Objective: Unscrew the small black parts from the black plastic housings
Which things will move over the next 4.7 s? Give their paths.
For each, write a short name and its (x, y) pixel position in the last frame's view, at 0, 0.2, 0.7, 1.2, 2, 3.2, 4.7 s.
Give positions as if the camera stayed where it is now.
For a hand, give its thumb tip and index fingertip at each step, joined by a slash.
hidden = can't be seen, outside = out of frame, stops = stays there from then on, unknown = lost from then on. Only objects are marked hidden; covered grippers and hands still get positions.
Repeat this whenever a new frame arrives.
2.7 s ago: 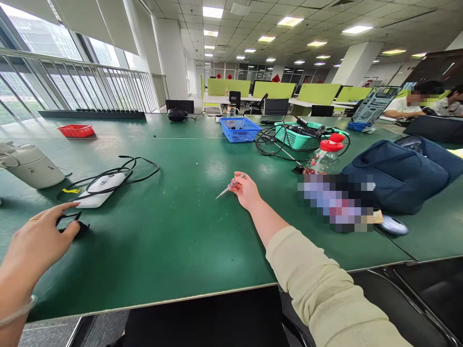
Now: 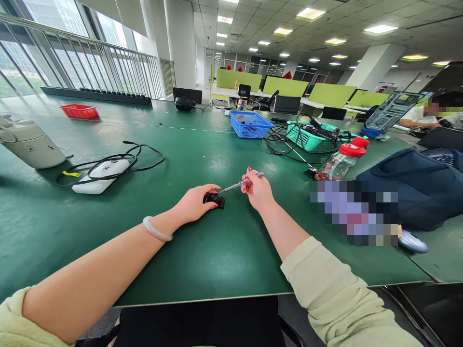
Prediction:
silver precision screwdriver: (239, 184) (239, 184) (239, 185) (241, 184) (241, 183) (241, 171) (229, 182)
right hand: (246, 164)/(248, 177) (243, 165)/(245, 178) (244, 164)/(245, 180) (245, 164)/(246, 180) (241, 165)/(248, 179) (246, 165)/(247, 168) (225, 182)/(227, 168)

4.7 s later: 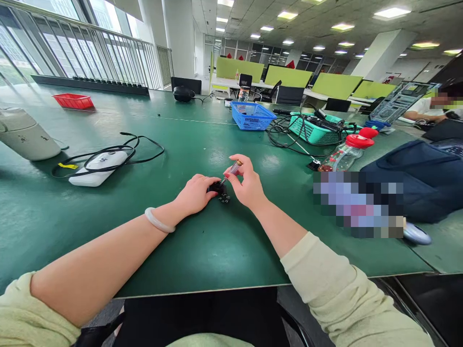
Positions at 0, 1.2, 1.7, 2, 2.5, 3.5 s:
silver precision screwdriver: (231, 173) (226, 176) (235, 172) (231, 174) (234, 172) (251, 167)
black plastic housing: (216, 189) (216, 189) (218, 189) (219, 189) (221, 187) (224, 197)
black plastic retaining clip: hidden hidden hidden hidden (217, 180) (196, 184)
left hand: (217, 192)/(220, 181) (216, 194)/(219, 185) (216, 195)/(219, 182) (217, 193)/(220, 182) (214, 184)/(222, 173) (230, 200)/(230, 195)
right hand: (227, 173)/(229, 160) (223, 179)/(218, 165) (231, 173)/(233, 158) (229, 174)/(228, 164) (232, 168)/(240, 167) (252, 157)/(258, 160)

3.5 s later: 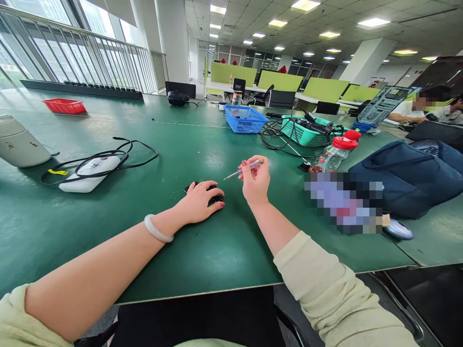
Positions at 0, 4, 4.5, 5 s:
black plastic housing: (216, 200) (73, 208) stops
black plastic retaining clip: (190, 188) hidden hidden (73, 203)

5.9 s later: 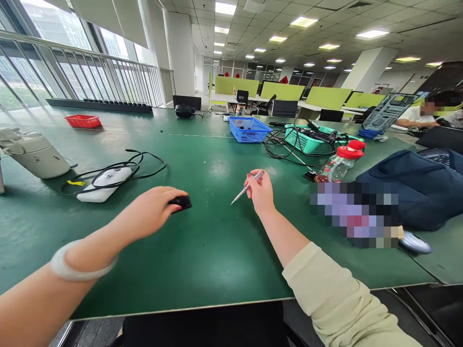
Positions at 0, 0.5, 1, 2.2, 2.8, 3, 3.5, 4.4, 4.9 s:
silver precision screwdriver: (247, 187) (242, 188) (234, 188) stops
black plastic housing: (182, 202) (214, 202) (211, 201) stops
left hand: (179, 204)/(186, 196) (209, 202)/(218, 194) (211, 204)/(217, 195) (211, 205)/(216, 191) (212, 205)/(214, 197) stops

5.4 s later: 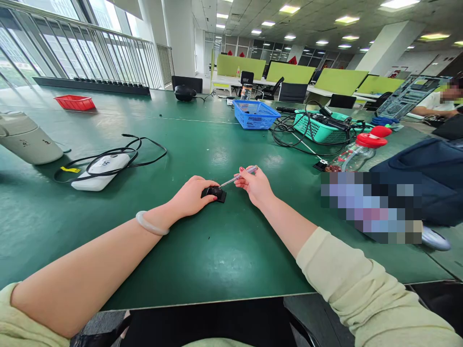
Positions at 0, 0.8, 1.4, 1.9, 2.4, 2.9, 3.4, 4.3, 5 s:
silver precision screwdriver: (239, 177) (243, 185) (234, 180) (240, 180) (234, 179) (232, 184) (223, 188) (238, 179) (243, 177)
black plastic retaining clip: hidden hidden hidden hidden hidden hidden hidden (215, 182) (202, 190)
left hand: (216, 196)/(220, 187) (217, 197)/(220, 187) (217, 201)/(220, 186) (213, 200)/(219, 186) (213, 201)/(219, 186) (213, 201)/(220, 187) (213, 202)/(218, 193) (207, 189)/(218, 179) (208, 190)/(208, 181)
right hand: (237, 164)/(247, 170) (239, 165)/(245, 168) (230, 180)/(232, 164) (241, 178)/(241, 160) (227, 180)/(232, 166) (224, 187)/(230, 172) (224, 189)/(214, 177) (238, 180)/(242, 164) (243, 169)/(250, 157)

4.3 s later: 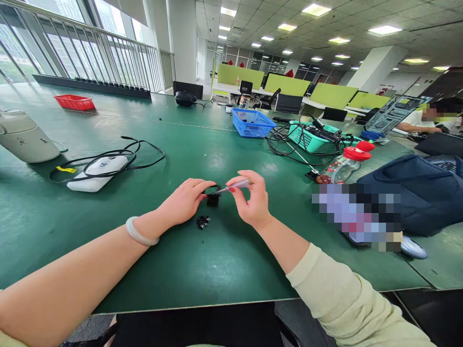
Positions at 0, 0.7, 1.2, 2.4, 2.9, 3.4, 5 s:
silver precision screwdriver: (234, 186) (238, 184) (244, 183) stops
black plastic housing: (213, 200) (209, 203) (214, 207) (77, 205) stops
small black part with metal pins: (203, 222) (203, 222) hidden (56, 217) (61, 217) (74, 194) hidden
black plastic retaining clip: (211, 188) (199, 195) hidden (46, 217) (41, 224) (36, 230) (44, 214)
left hand: (203, 194)/(215, 185) (205, 195)/(205, 186) (220, 213)/(223, 202) (83, 206)/(58, 185) (60, 214)/(62, 209) (75, 186)/(76, 184) (55, 208)/(53, 206)
right hand: (234, 186)/(238, 172) (239, 177)/(246, 165) (248, 173)/(253, 164) stops

